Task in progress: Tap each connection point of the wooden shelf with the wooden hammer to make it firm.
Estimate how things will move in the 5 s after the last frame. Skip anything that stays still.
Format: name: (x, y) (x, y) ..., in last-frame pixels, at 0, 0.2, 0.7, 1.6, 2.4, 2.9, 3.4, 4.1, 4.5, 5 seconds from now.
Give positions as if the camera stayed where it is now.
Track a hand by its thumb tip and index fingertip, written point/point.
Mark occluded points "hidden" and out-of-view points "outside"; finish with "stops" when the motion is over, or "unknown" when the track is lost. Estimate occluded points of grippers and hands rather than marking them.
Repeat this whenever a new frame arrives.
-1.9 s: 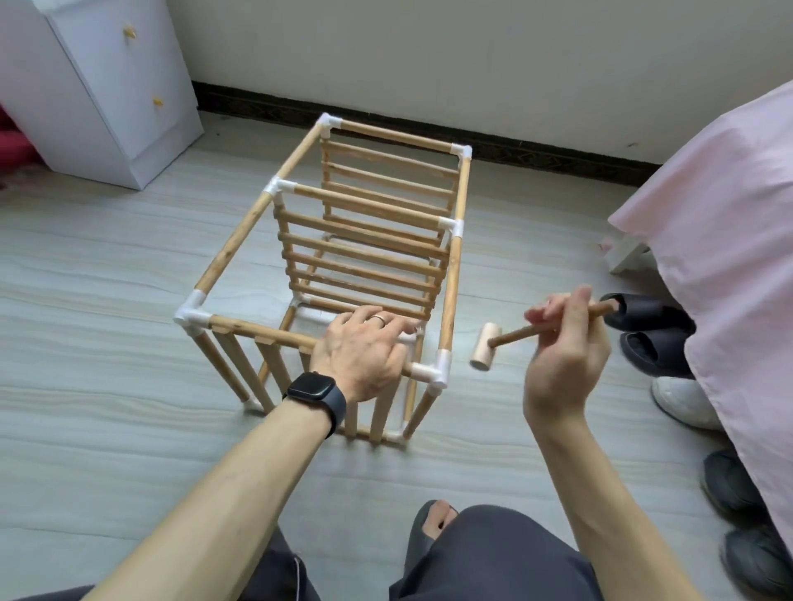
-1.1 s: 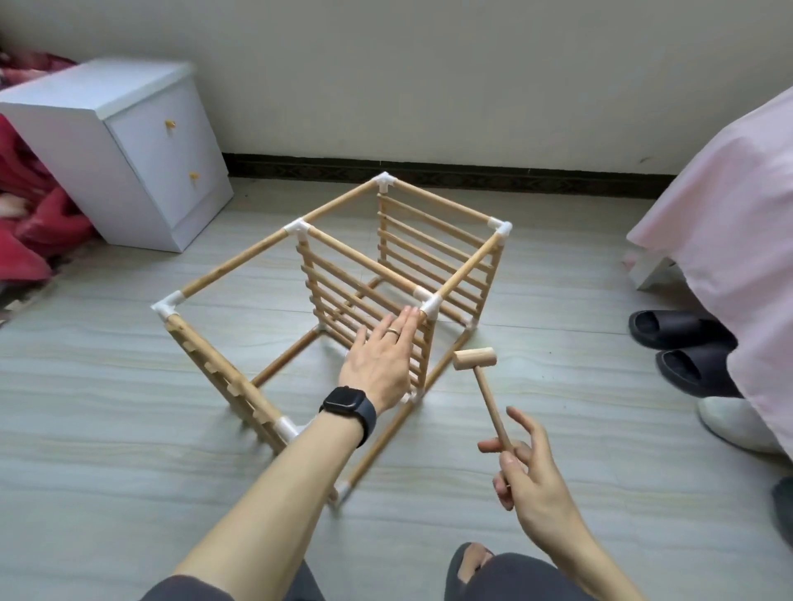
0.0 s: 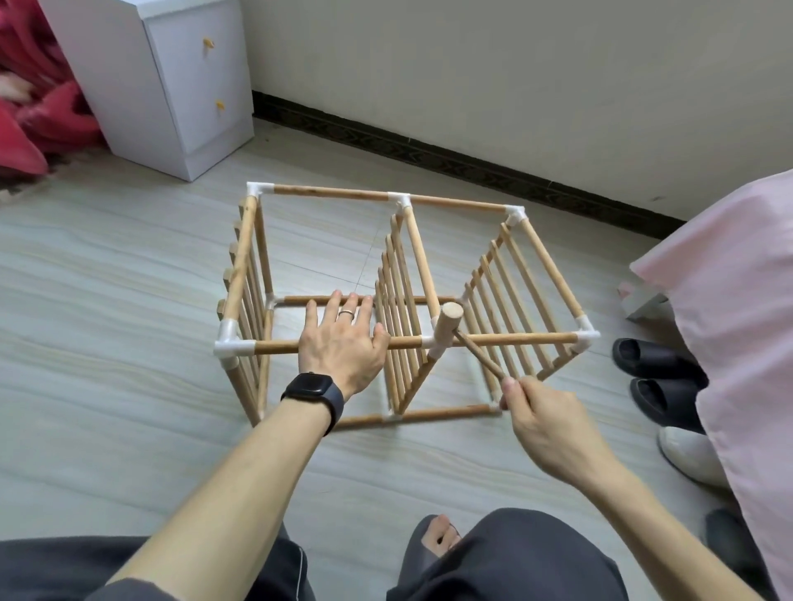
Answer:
small wooden hammer: (477, 349) (552, 269) (484, 340) (498, 322) (481, 308) (455, 282) (513, 338) (604, 450) (580, 421) (581, 398)
left hand: (378, 322)/(365, 292) (378, 323)/(365, 296) (377, 324)/(364, 300) (375, 324)/(373, 302) (385, 323)/(380, 289) (384, 320)/(379, 289) (337, 305)/(345, 276) (503, 353)/(491, 349) (467, 345)/(446, 351) (468, 344)/(453, 324)
right hand: (505, 376)/(502, 410) (568, 333)/(542, 361) (516, 376)/(505, 407) (521, 370)/(514, 355) (504, 253)/(494, 279) (468, 232)/(463, 262) (576, 309)/(523, 314) (592, 474)/(575, 462) (617, 466)/(593, 471) (623, 420)/(614, 463)

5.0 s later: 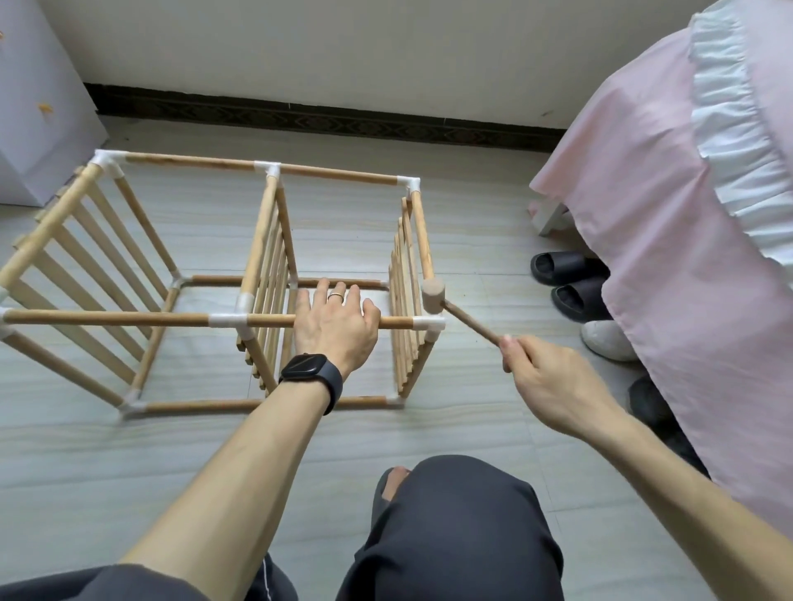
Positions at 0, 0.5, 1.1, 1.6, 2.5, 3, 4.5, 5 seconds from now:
small wooden hammer: (468, 321) (531, 298) (461, 346) (478, 331) (465, 348) (481, 328) (517, 386) (490, 332)
left hand: (363, 301)/(350, 285) (363, 305)/(352, 302) (363, 306)/(351, 319) (362, 304)/(349, 322) (360, 309)/(348, 321) (358, 307)/(348, 322) (507, 365)/(494, 356) (456, 239)/(473, 275)
right hand: (506, 330)/(508, 371) (525, 342)/(513, 378) (511, 358)/(502, 404) (515, 367)/(505, 416) (514, 366)/(514, 417) (500, 349)/(491, 397) (502, 392)/(505, 398) (518, 360)/(509, 355)

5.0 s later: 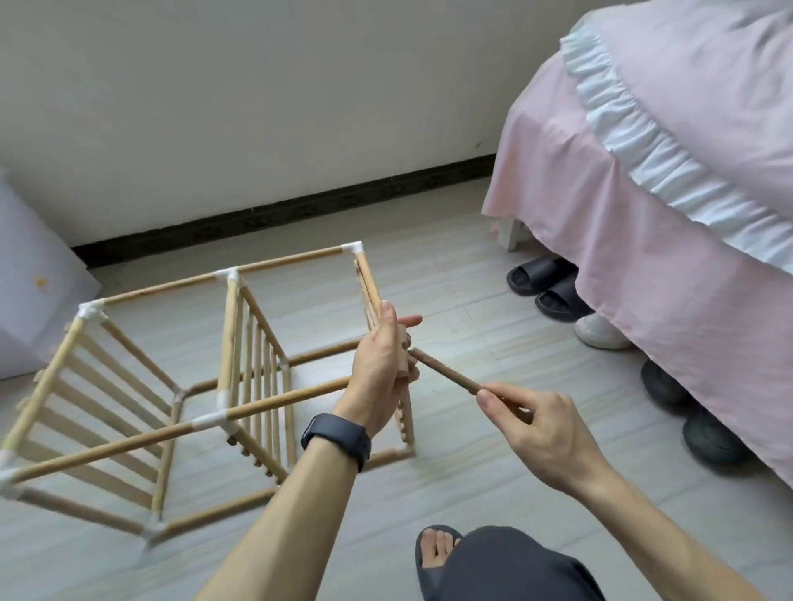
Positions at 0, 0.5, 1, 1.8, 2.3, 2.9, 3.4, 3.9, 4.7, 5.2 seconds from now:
wooden slatted shelf with white connectors: (242, 384) (242, 384) (242, 384) (245, 376) (246, 377) (217, 397) (212, 416) stops
small wooden hammer: (449, 373) (407, 374) (439, 346) (360, 311) (356, 319) (417, 335) (409, 319) (399, 261) (407, 268) (392, 309)
left hand: (392, 300)/(422, 324) (355, 309)/(387, 336) (382, 282)/(410, 307) (334, 354)/(329, 391) (337, 358)/(331, 392) (263, 457)/(261, 460) (361, 346)/(356, 365) (361, 350)/(354, 367) (362, 354)/(352, 365) (359, 360)/(354, 362)
right hand: (479, 393)/(471, 390) (446, 393)/(454, 405) (479, 343)/(471, 344) (357, 223)/(371, 267) (349, 263)/(358, 299) (455, 289)/(436, 315) (436, 349)/(428, 344) (428, 293)/(425, 301) (426, 312)/(423, 323) (415, 339)/(411, 358)

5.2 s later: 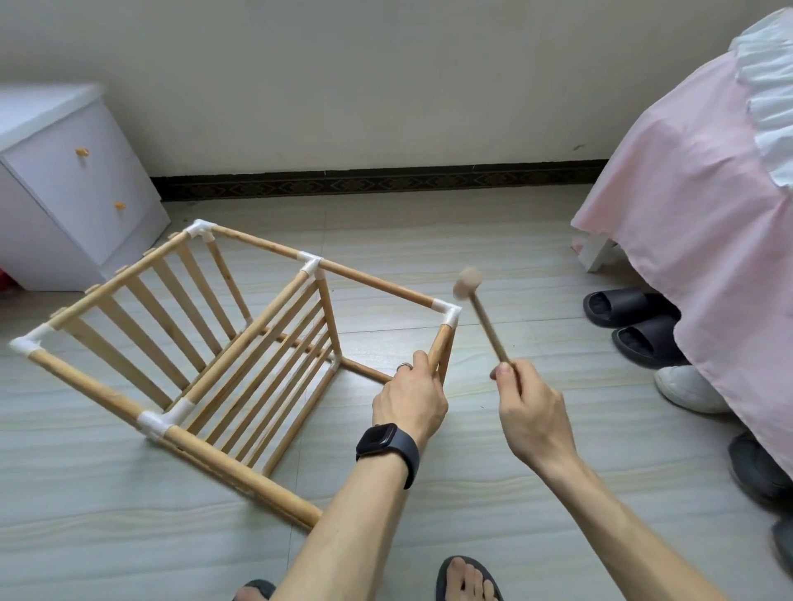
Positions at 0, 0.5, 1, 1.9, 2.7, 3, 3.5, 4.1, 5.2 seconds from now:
wooden slatted shelf with white connectors: (260, 378) (264, 376) (267, 377) (267, 388) (284, 313) (342, 275) (428, 279) (447, 296) (297, 346)
small wooden hammer: (486, 322) (493, 318) (467, 331) (454, 451) (488, 375) (501, 398) (538, 403) (579, 251) (507, 131)
left hand: (434, 369)/(426, 369) (422, 382)/(425, 369) (425, 383)/(424, 368) (399, 427)/(379, 427) (272, 299)/(265, 319) (378, 320)/(372, 327) (396, 399)/(413, 367) (398, 250)/(419, 217) (407, 266)/(357, 274)
right hand: (506, 363)/(496, 382) (508, 362)/(497, 376) (481, 372)/(474, 389) (426, 468)/(434, 508) (428, 412)/(458, 421) (458, 408)/(472, 436) (515, 439)/(509, 454) (538, 306)/(526, 333) (545, 178)/(551, 245)

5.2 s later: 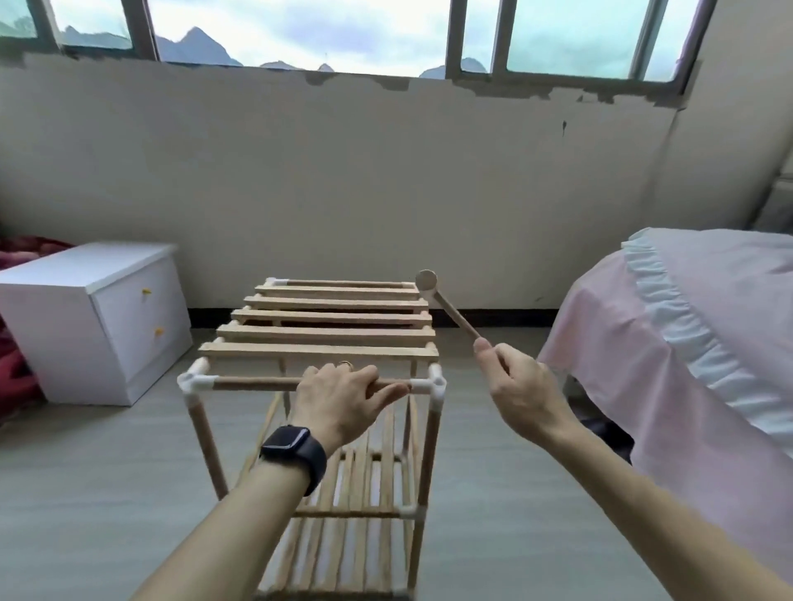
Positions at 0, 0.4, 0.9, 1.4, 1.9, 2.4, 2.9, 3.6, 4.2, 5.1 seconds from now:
wooden slatted shelf with white connectors: (335, 434) (329, 427) (326, 429) (326, 428) (309, 433) (304, 440) (298, 445) (316, 434) (382, 408) (401, 443)
small wooden hammer: (456, 316) (479, 374) (495, 308) (499, 308) (348, 365) (238, 391) (240, 362) (311, 323) (451, 306) (437, 313)
left hand: (403, 386)/(370, 392) (399, 378)/(373, 379) (397, 376)/(369, 377) (396, 375)/(369, 375) (223, 389)/(183, 355) (223, 427)/(235, 430) (222, 427)/(234, 421) (183, 386)/(198, 375) (341, 384)/(335, 364) (396, 416)/(415, 361)
right hand: (477, 341)/(486, 376) (514, 392)/(526, 418) (513, 359)/(519, 392) (520, 362)/(522, 393) (388, 389)/(373, 416) (280, 404)/(292, 439) (288, 395)/(298, 427) (333, 359)/(334, 390) (480, 323)/(476, 354) (468, 336)/(464, 320)

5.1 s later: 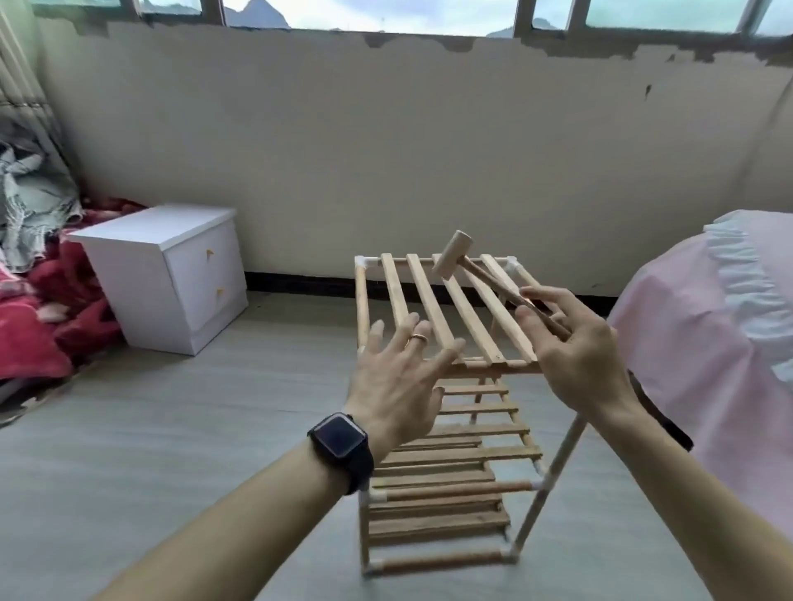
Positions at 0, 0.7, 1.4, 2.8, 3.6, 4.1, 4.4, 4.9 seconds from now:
wooden slatted shelf with white connectors: (446, 409) (428, 406) (412, 405) (442, 397) (444, 408) (436, 410) (430, 409) (415, 410)
small wooden hammer: (492, 283) (414, 293) (356, 323) (445, 367) (635, 402) (620, 401) (625, 409) (416, 379)
left hand: (440, 384)/(464, 331) (382, 391)/(381, 393) (380, 411)/(366, 429) (379, 345)/(377, 344) (539, 380)/(502, 373) (540, 380)/(501, 375) (528, 375)/(502, 373) (336, 359)/(307, 340)
right hand: (524, 308)/(521, 292) (425, 183)/(433, 231) (340, 220)/(349, 260) (491, 391)/(477, 373) (695, 435)/(691, 478) (677, 443)/(685, 470) (673, 454)/(680, 487) (455, 418)/(436, 435)

